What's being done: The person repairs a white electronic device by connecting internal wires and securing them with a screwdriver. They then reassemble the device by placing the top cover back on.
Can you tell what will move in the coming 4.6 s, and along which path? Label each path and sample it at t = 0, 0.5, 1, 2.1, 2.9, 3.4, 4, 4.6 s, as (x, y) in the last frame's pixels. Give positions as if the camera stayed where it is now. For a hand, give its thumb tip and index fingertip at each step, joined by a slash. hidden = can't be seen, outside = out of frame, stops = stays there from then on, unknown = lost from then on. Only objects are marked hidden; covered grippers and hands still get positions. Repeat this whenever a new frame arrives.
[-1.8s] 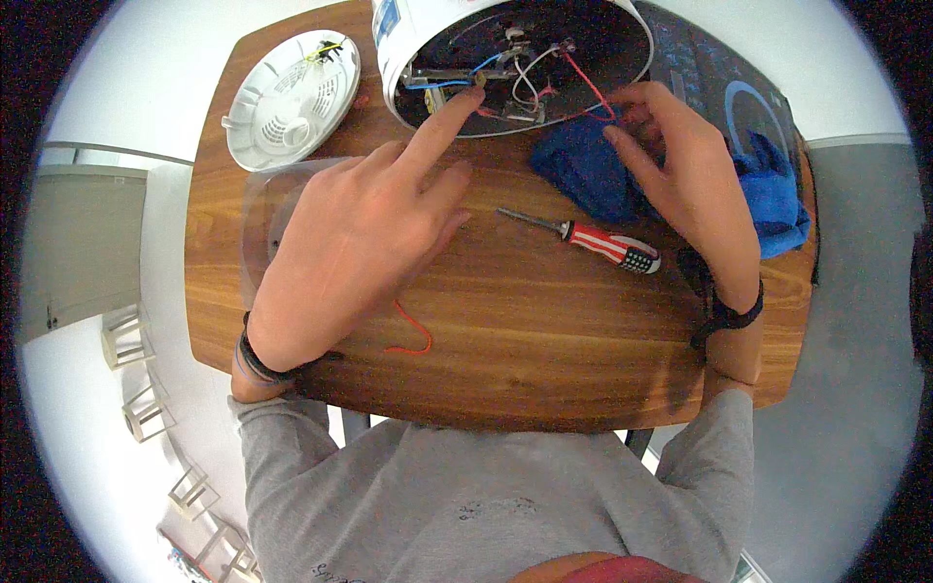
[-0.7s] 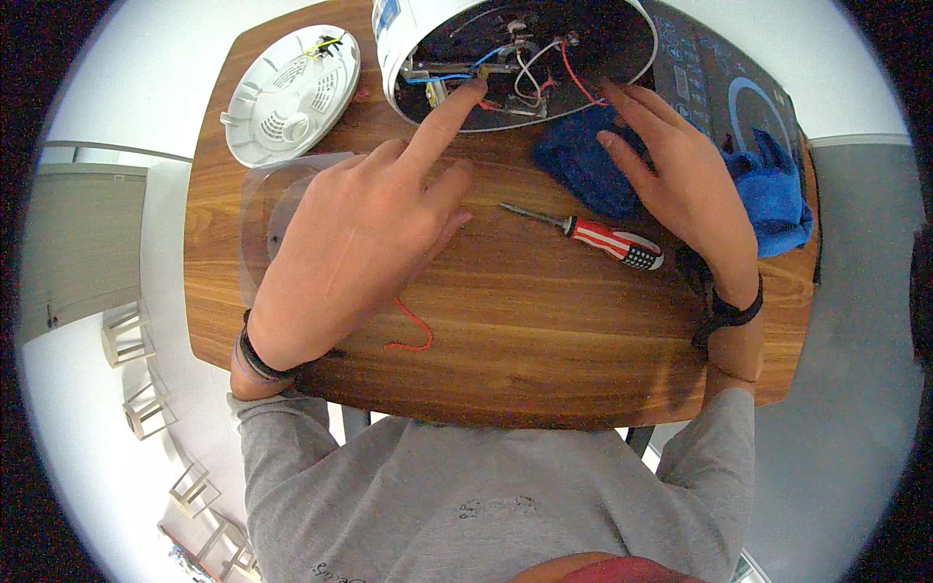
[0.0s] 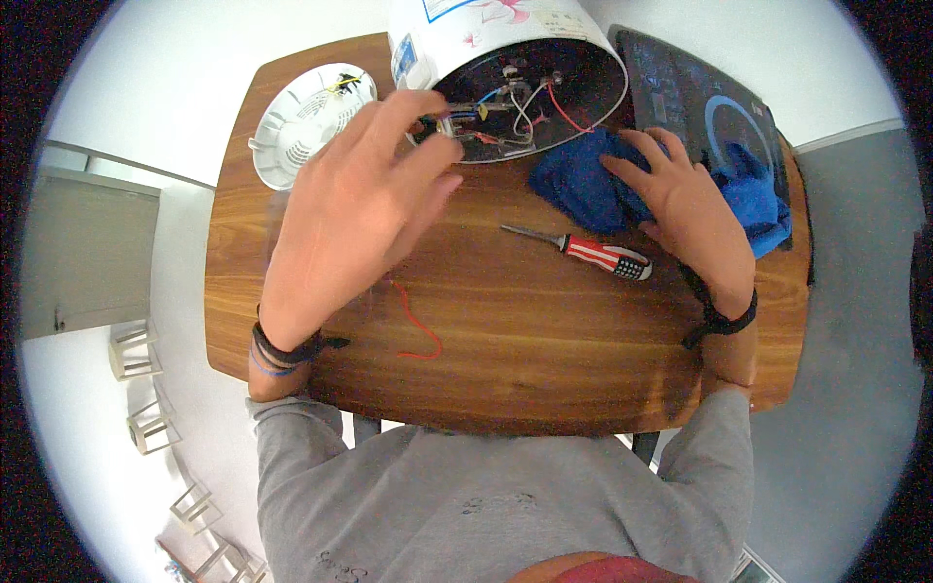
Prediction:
white floral rice cooker body: (507, 70) (516, 60) (513, 55) (550, 106) (548, 104) (523, 93) (483, 66) (477, 72)
blue cloth: (641, 189) (665, 202) (673, 234) (722, 206) stops
round white plastic cap: hidden hidden hidden hidden hidden hidden (295, 185) (281, 172)
left hand: (441, 182)/(433, 159) (418, 168)/(399, 59) (408, 132)/(388, 25) (447, 55)/(451, 45) (367, 188)/(368, 169) (353, 187)/(344, 184) (321, 184)/(334, 171) (305, 175)/(315, 155)
right hand: (654, 213)/(611, 153) (679, 220)/(643, 177) (708, 233)/(702, 180) (835, 182)/(821, 143) (654, 223)/(625, 143) (606, 186)/(554, 121) (569, 145)/(511, 89) (562, 140)/(505, 91)

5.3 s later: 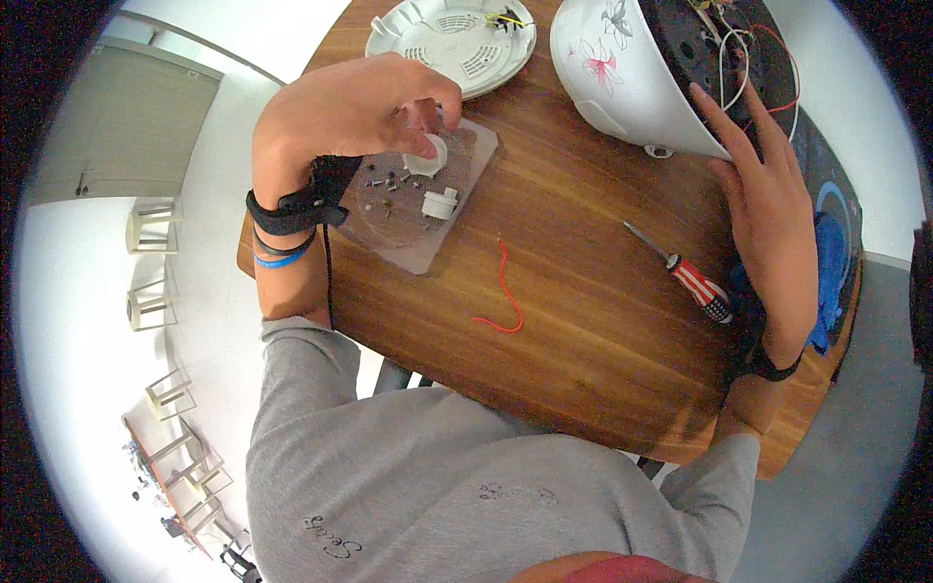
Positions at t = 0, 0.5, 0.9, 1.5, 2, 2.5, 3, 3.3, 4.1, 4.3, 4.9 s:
white floral rice cooker body: (671, 66) (673, 66) (679, 60) (701, 53) (701, 53) (701, 63) (709, 68) (717, 73) (735, 78) (740, 90) (746, 101)
round white plastic cap: (424, 154) (431, 174) stops
small oblong white plastic piece: (415, 165) (415, 165) (415, 165) hidden hidden (402, 175) (510, 135) (696, 101) (641, 4) (565, 89) hidden
left hand: (420, 144)/(437, 120) (421, 119)/(425, 108) (394, 134)/(411, 121) (370, 187)/(395, 145) (373, 183)/(387, 155) (369, 168)/(383, 158) (440, 173)/(470, 159) (528, 77)/(552, 51) (553, 3)/outside (500, 79)/(500, 65) (434, 110)/(422, 99)
right hand: (727, 155)/(698, 87) (725, 156)/(696, 89) (728, 167)/(711, 89) (698, 179)/(688, 97) (715, 190)/(714, 144) (723, 196)/(742, 176) (752, 187)/(742, 162) (761, 190)/(745, 164) (759, 186)/(758, 173) (761, 187)/(750, 165) (753, 191)/(752, 178)

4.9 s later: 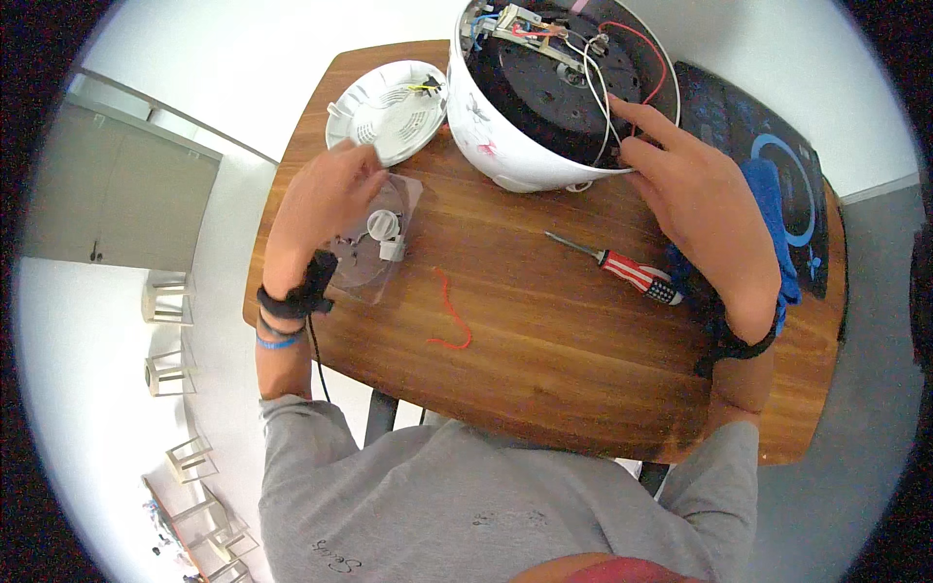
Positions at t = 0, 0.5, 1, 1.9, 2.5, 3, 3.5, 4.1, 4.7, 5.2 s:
white floral rice cooker body: (560, 90) (574, 79) (599, 81) (639, 116) (639, 116) (538, 86) (436, 92) (411, 109) (426, 113) (428, 116)
round white vented cover: (388, 114) (385, 108) (378, 43) (650, 33) (627, 24) (618, 68) (581, 55) (532, 58) (551, 60) (544, 65)
left hand: (381, 176)/(372, 169) (417, 151)/(407, 130) (350, 73)/(339, 60) (462, 85)/(476, 38) (469, 23)/(478, 12) (529, 112)/(499, 74) (469, 136)/(448, 75) (469, 147)/(442, 11) (469, 147)/(441, 21) (472, 149)/(443, 22)
right hand: (643, 167)/(637, 156) (634, 177)/(635, 156) (618, 215)/(619, 172) (628, 122)/(696, 44) (659, 92)/(729, 24) (596, 192)/(616, 43) (605, 216)/(616, 63) (620, 217)/(616, 60) (643, 218)/(644, 52) (637, 214)/(641, 56)

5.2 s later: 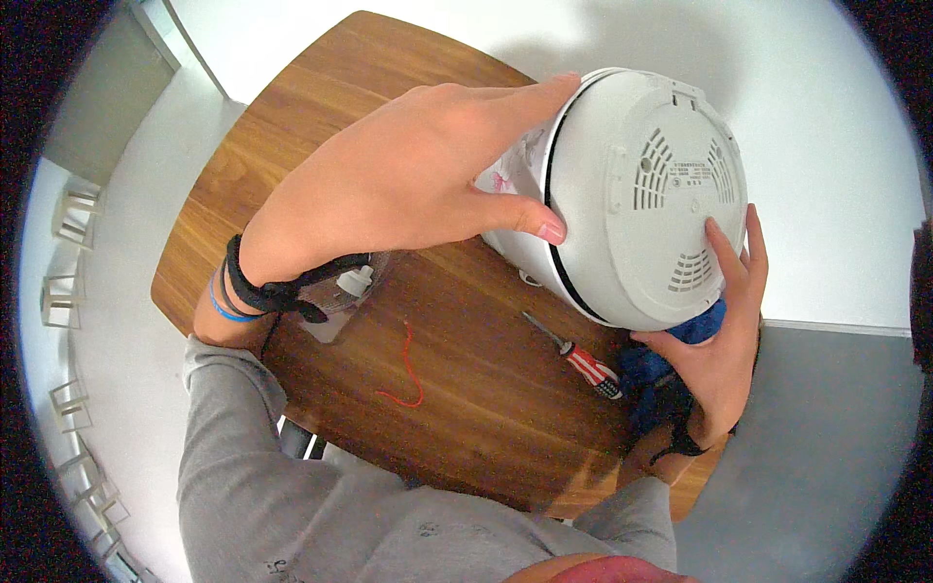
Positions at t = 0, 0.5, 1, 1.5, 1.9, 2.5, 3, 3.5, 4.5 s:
white floral rice cooker body: (542, 201) (536, 199) (559, 185) (550, 205) (558, 210) (580, 204) stops
round white vented cover: (649, 197) (645, 194) (665, 179) (643, 176) (625, 152) (616, 135) stops
left hand: (539, 238)/(578, 84) (537, 230)/(575, 81) (505, 200)/(555, 81) (553, 224)/(604, 88) (528, 201)/(582, 72) (537, 192)/(609, 64) (542, 179)/(557, 38) (538, 181)/(550, 48) (537, 166)/(565, 50)
right hand: (632, 333)/(709, 218) (636, 328)/(713, 219) (650, 319)/(724, 213) (618, 321)/(702, 209) (661, 266)/(728, 203) (691, 226)/(719, 165) (690, 217)/(721, 158) (685, 219)/(713, 159) (684, 219)/(709, 163)

